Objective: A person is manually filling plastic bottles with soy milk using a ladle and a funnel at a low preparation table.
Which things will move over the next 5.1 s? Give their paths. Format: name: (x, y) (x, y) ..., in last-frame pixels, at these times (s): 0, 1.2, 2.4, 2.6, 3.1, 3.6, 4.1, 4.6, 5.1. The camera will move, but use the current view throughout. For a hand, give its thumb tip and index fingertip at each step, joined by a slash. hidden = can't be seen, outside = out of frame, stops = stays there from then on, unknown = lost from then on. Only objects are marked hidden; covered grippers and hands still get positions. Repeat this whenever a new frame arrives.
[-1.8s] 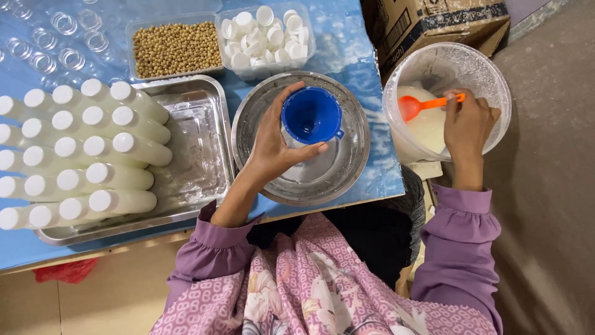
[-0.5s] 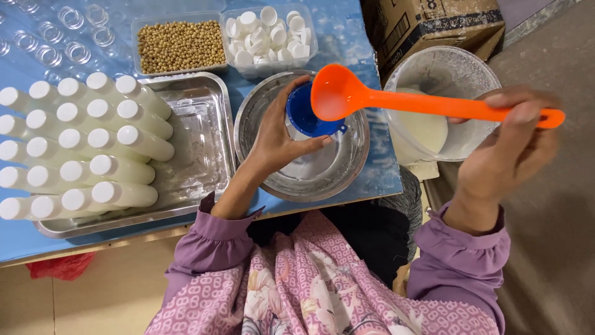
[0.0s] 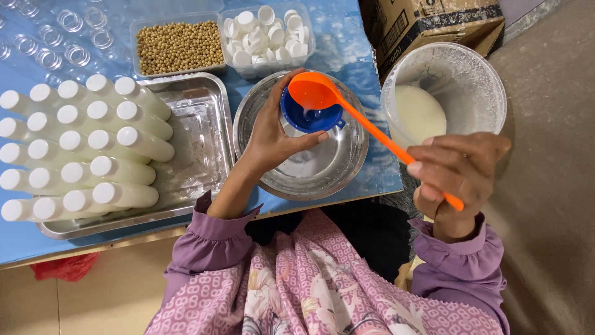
orange plastic ladle: (358, 117) (433, 97) (468, 84) (448, 84) (386, 112) (360, 120) (346, 131) (472, 81) (429, 106)
blue plastic funnel: (311, 114) (312, 110) (312, 110) (312, 110) (295, 116) (313, 113) stops
right hand: (422, 188)/(410, 170) (461, 91)/(460, 89) (590, 90)/(562, 81) (590, 90)/(572, 79) (475, 126)/(451, 121) (425, 207)/(417, 187) (379, 212)/(377, 185) (539, 120)/(527, 104) (452, 96)/(451, 96)

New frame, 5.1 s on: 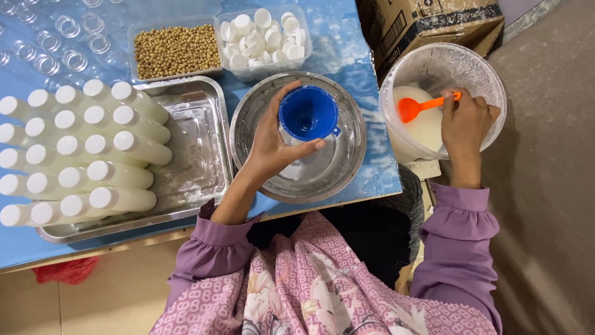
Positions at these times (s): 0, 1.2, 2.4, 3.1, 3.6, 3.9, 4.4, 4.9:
orange plastic ladle: (425, 105) (413, 94) (453, 81) (428, 109) (462, 97) (459, 86) (365, 118) (364, 110)
right hand: (447, 94)/(446, 95) (536, 98)/(497, 91) (530, 143)/(510, 126) (459, 99)/(452, 97) (545, 96)/(521, 97) (579, 100)/(551, 90) (447, 163)/(429, 146) (444, 193)/(423, 177)

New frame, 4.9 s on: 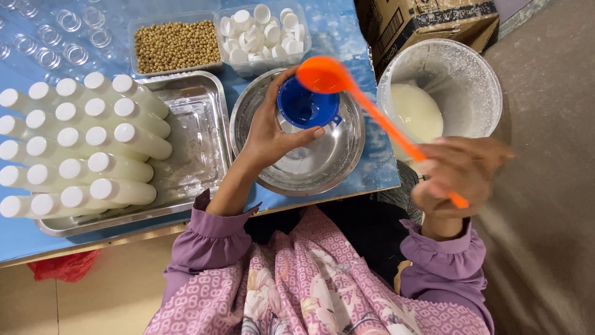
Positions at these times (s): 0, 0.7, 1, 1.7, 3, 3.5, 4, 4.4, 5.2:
orange plastic ladle: (365, 104) (424, 103) (434, 104) (464, 83) (347, 116) (352, 119) (447, 90) (423, 112) (464, 88)
right hand: (443, 186)/(423, 171) (444, 94)/(445, 93) (471, 95)/(464, 95) (586, 96)/(558, 85) (392, 192)/(393, 174) (419, 190)/(405, 166) (485, 97)/(482, 92) (441, 101)/(442, 100) (576, 103)/(548, 95)

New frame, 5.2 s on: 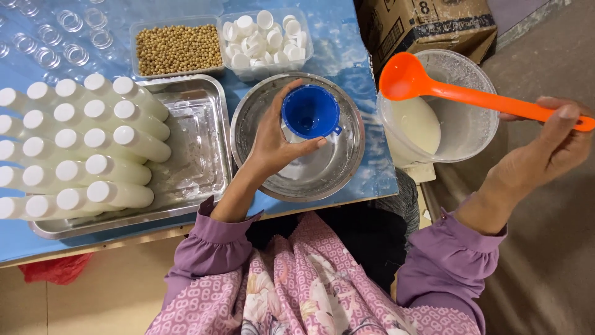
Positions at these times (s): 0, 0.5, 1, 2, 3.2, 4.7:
orange plastic ladle: (463, 95) (359, 141) (332, 145) (294, 153) (243, 99) (243, 99)
blue plastic funnel: (311, 112) (305, 120) (308, 118) (266, 144) (263, 135) (240, 135)
small clear plastic bottle: (292, 137) (294, 136) (294, 135) (306, 135) (306, 135) (303, 131)
white bottle cap: hidden hidden hidden hidden (276, 37) (301, 120)
left hand: (324, 144)/(300, 83) (325, 146)/(302, 82) (325, 146)/(300, 78) (294, 159)/(264, 105) (291, 99)/(272, 63) (305, 133)/(299, 114)
right hand: (572, 113)/(545, 104) (458, 178)/(436, 158) (393, 215)/(393, 200) (361, 165)/(355, 147) (271, 39)/(275, 29) (303, 126)/(292, 111)

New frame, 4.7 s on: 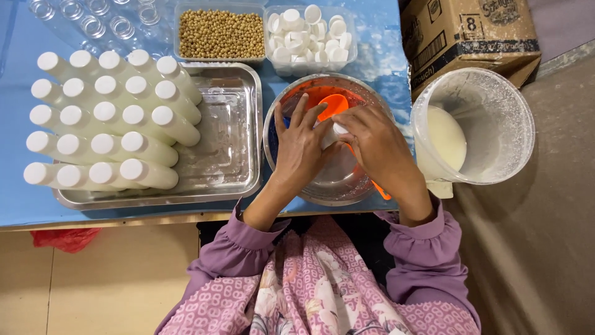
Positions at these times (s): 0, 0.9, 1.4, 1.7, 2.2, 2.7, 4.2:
small clear plastic bottle: (332, 136) (333, 136) (335, 134) (344, 130) (268, 135) (196, 145) (169, 153)
white bottle cap: (341, 128) (343, 127) (343, 125) (354, 125) (282, 127) (194, 139) (156, 147)
left hand: (337, 139)/(334, 120) (337, 140)/(334, 122) (338, 145)/(333, 120) (337, 153)/(330, 117) (212, 175)/(144, 171) (189, 162)/(132, 153) outside
right hand: (343, 134)/(334, 118) (330, 140)/(339, 113) (326, 137)/(345, 118) (334, 147)/(347, 123) (244, 161)/(241, 127) (155, 165)/(145, 135) (360, 29)/(368, 10)

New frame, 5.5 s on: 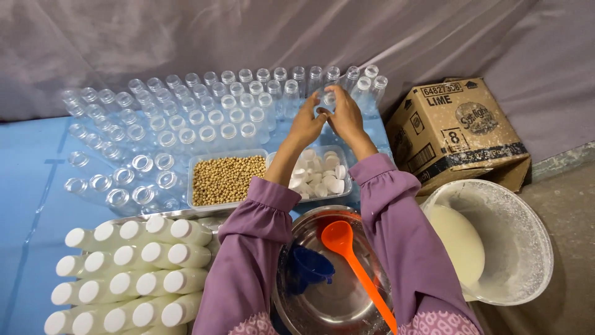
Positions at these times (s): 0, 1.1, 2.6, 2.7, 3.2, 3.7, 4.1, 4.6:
orange plastic ladle: (355, 265) (355, 265) (383, 301) (384, 294) (375, 267) (413, 270) (468, 229) (452, 249)
blue plastic funnel: (309, 267) (303, 278) (350, 271) (348, 266) (335, 264) (344, 274) (341, 286) (342, 291)
small clear plastic bottle: (327, 102) (354, 289) (325, 293) (325, 293) (316, 293) (324, 305) (323, 319) (324, 325)
left hand: (324, 116)/(316, 93) (299, 290)/(302, 269) (339, 303)/(321, 260) (343, 299)/(327, 265) (333, 292)/(322, 268) (358, 323)/(317, 248) outside/(324, 256) outside/(323, 259)
right hand: (319, 110)/(327, 90) (342, 308)/(347, 270) (389, 334)/(401, 310) (393, 324)/(402, 301) (401, 310)/(393, 296) outside/(454, 313) (493, 244)/(489, 236) (452, 248)/(450, 256)

